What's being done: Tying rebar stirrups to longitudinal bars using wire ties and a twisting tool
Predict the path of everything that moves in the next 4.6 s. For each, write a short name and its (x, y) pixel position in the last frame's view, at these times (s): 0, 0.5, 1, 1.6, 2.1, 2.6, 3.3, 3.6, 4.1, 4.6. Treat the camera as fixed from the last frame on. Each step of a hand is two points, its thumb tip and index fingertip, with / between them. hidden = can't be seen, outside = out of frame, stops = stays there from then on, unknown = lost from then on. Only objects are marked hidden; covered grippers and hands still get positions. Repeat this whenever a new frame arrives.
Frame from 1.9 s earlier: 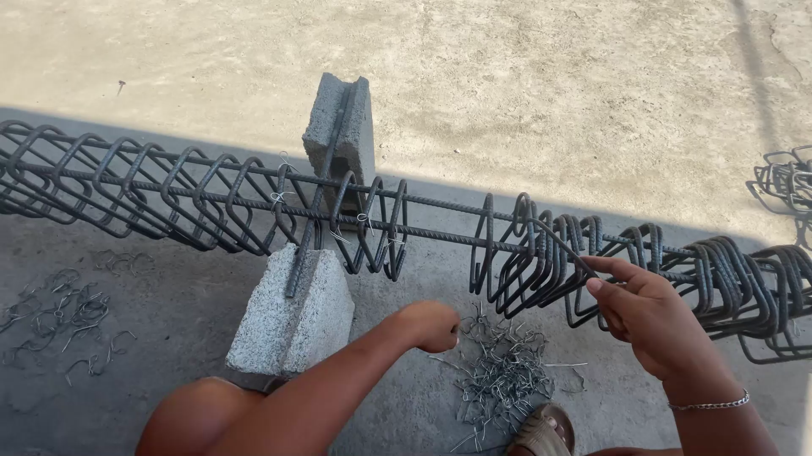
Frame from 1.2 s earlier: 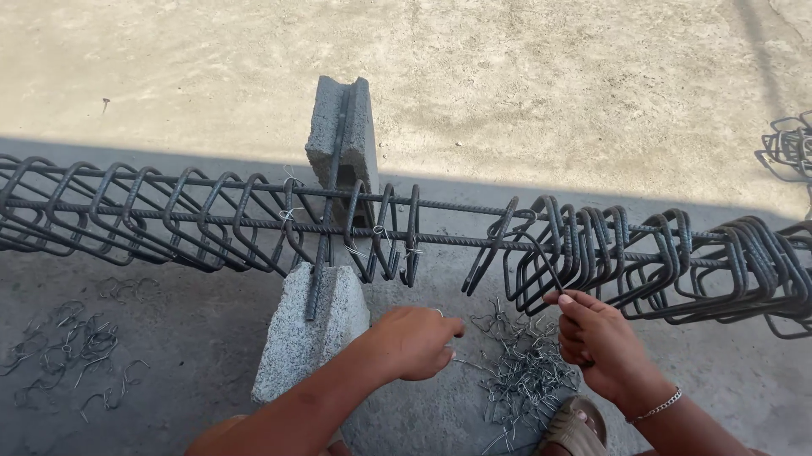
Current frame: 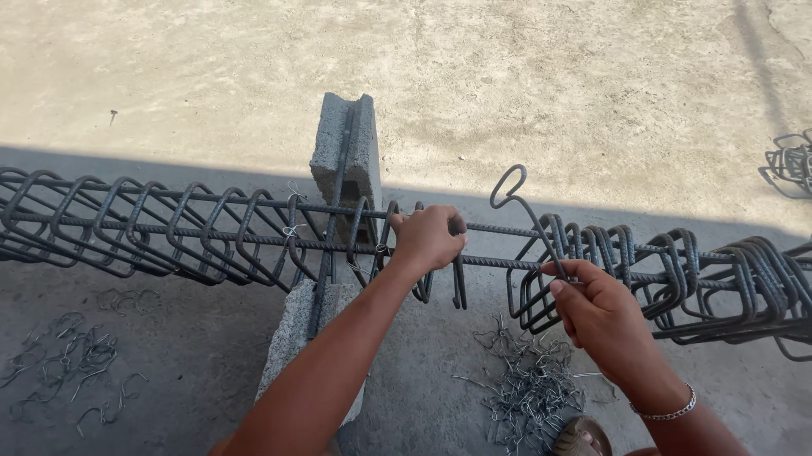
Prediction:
steel twisting tool with looped end: (537, 224) (557, 226) (552, 225) (558, 226) (594, 223) (643, 272) (645, 317) (649, 314) (616, 327) (601, 324)
rectangular rebar stirrup: (458, 262) (437, 258) (450, 264) (441, 265) stops
left hand: (464, 238)/(460, 236) (441, 233)/(449, 230) (452, 235)/(455, 231) (448, 231)/(447, 220) (444, 231)/(445, 221) (496, 315)/(502, 313) outside outside (493, 403)/(505, 384) (498, 359)/(492, 354)
right hand: (555, 284)/(541, 277) (574, 289)/(559, 279) (572, 289)/(558, 277) (583, 293)/(568, 277) (621, 280)/(603, 265) (675, 316)/(683, 299) (619, 376)/(612, 356) (640, 391)/(635, 367) (652, 414)/(638, 382) (620, 442)/(633, 402)

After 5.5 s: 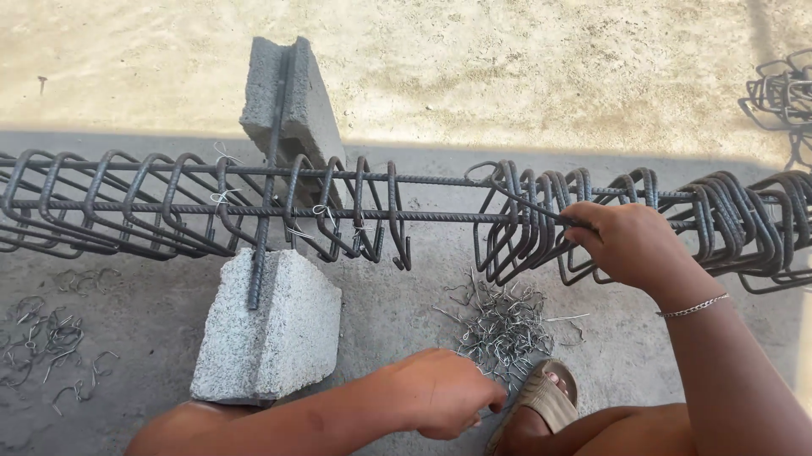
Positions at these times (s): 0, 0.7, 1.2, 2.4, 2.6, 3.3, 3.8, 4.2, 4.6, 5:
steel twisting tool with looped end: (527, 203) (518, 230) stops
thin wire tie: hidden hidden (475, 331) (459, 320) (462, 335) (470, 328) (397, 288) (443, 321) (445, 329) (450, 434)
left hand: (469, 420)/(484, 411) (460, 442)/(487, 432) (441, 324)/(457, 321) (455, 324)/(474, 348) (464, 337)/(481, 357) (460, 346)/(457, 364) (363, 292)/(373, 303) (436, 341)/(437, 354) (449, 349)/(439, 349) (430, 451)/outside
right hand: (572, 234)/(571, 218) (520, 271)/(510, 263) (517, 345)/(481, 314) (494, 358)/(465, 326) (485, 362)/(469, 348) (485, 354)/(470, 316) (479, 343)/(458, 302) (451, 354)/(445, 324) (450, 352)/(453, 328) (465, 448)/(477, 439)

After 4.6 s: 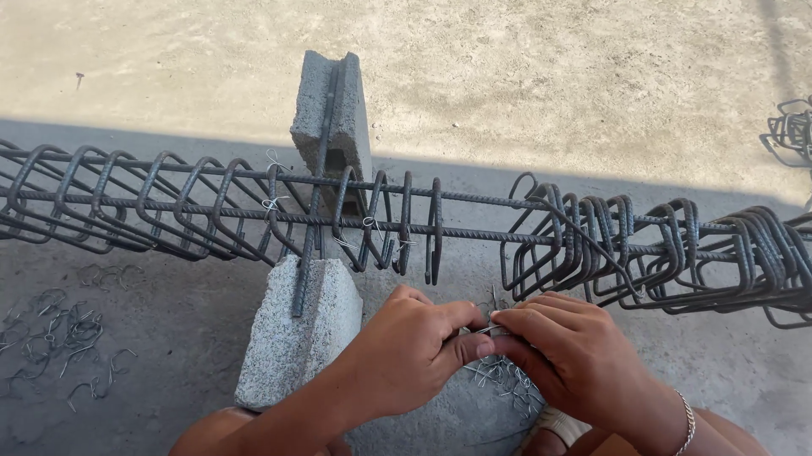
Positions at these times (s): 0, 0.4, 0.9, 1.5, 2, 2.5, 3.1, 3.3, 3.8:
thin wire tie: (488, 329) (498, 434) (500, 347) (498, 323) (497, 330) (508, 316) (504, 350) (502, 342) (497, 327)
left hand: (496, 349)/(481, 349) (484, 450)/(472, 455) (477, 349)/(463, 358) (478, 331)/(468, 350) (491, 339)/(496, 363) (506, 328)/(516, 362) (513, 369)/(483, 407) (514, 357)/(524, 385) (505, 334)/(508, 330)
right hand: (493, 353)/(496, 329) (511, 449)/(521, 440) (517, 375)/(491, 363) (528, 317)/(511, 314) (508, 338)/(489, 332) (509, 351)/(484, 313) (520, 386)/(507, 355) (528, 371)/(500, 338) (511, 344)/(487, 326)

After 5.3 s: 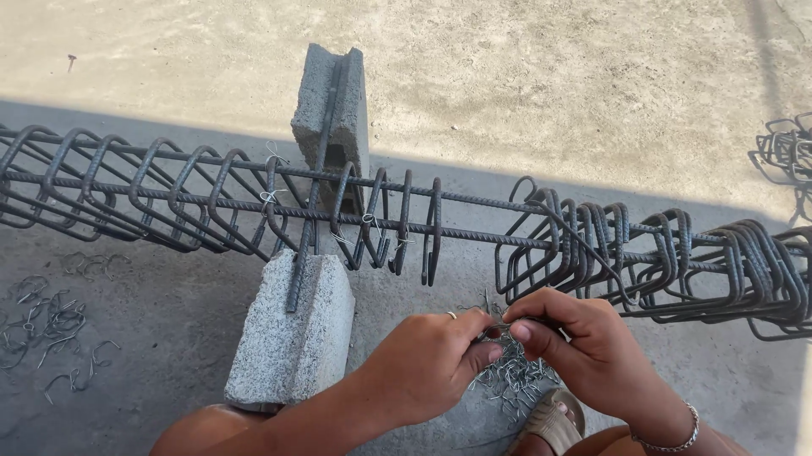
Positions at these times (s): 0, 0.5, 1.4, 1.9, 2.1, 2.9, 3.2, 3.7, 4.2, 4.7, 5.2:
thin wire tie: (499, 326) (509, 334) (501, 333) (496, 312) (507, 307) (502, 318) (501, 348) (527, 357) (560, 308) (498, 333) (505, 290)
left hand: (499, 350)/(488, 341) (495, 368)/(487, 358) (484, 359)/(478, 348) (473, 315)/(478, 312) (490, 299)/(478, 303) (471, 330)/(482, 357) (493, 344)/(508, 379) (503, 360)/(506, 393) (495, 339)/(499, 364) (477, 337)/(482, 354) (489, 305)/(497, 313)
right hand: (514, 332)/(506, 331) (525, 343)/(519, 336) (516, 330)/(514, 345) (518, 321)/(501, 323) (529, 320)/(510, 314) (546, 313)/(531, 316) (548, 329)/(531, 335) (553, 357)/(547, 354) (582, 314)/(559, 290) (516, 344)/(511, 347) (518, 278)/(519, 288)

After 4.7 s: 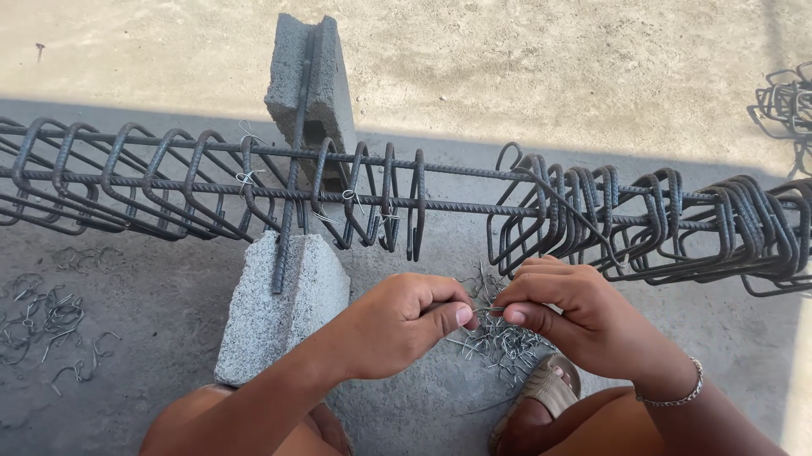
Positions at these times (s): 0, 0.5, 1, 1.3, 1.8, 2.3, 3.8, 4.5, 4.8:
thin wire tie: (486, 309) (491, 264) (488, 314) (499, 334) (525, 383) (469, 310) (461, 271) (454, 221) (453, 212)
left hand: (464, 314)/(471, 331) (474, 280)/(484, 289) (481, 356)/(487, 317) (489, 379)/(481, 357) (481, 412)/(484, 397) (453, 328)/(458, 312) (445, 292)/(451, 295) (447, 244)/(461, 240) (443, 234)/(457, 236)
right hand: (504, 319)/(500, 323) (506, 252)/(507, 261) (510, 336)/(501, 314) (526, 362)/(504, 347) (564, 413)/(527, 390) (544, 317)/(518, 274) (562, 244)/(561, 215) (588, 264)/(575, 204) (594, 251)/(583, 238)

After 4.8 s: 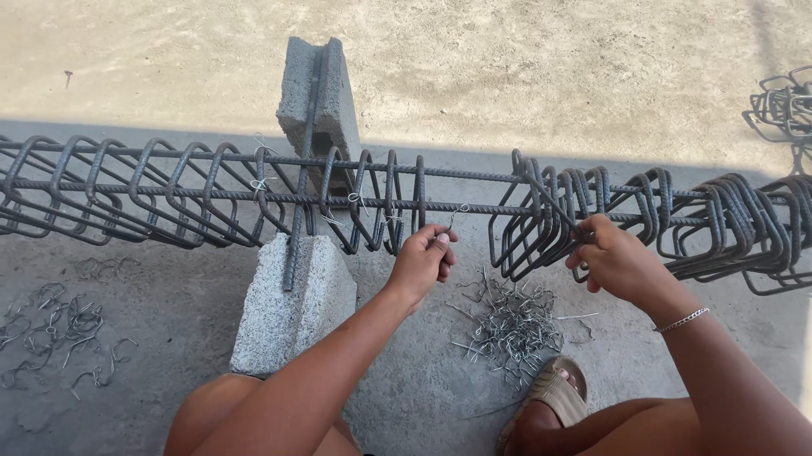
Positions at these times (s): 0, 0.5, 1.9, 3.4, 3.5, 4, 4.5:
steel twisting tool with looped end: (556, 206) (503, 217) (518, 179) (520, 180) (488, 217) (490, 207) (551, 178)
right hand: (588, 251)/(578, 240) (556, 262)/(547, 226) (594, 256)/(582, 223) (583, 269)/(569, 233) (554, 276)/(523, 241) (564, 280)/(542, 243) (594, 251)/(585, 209)

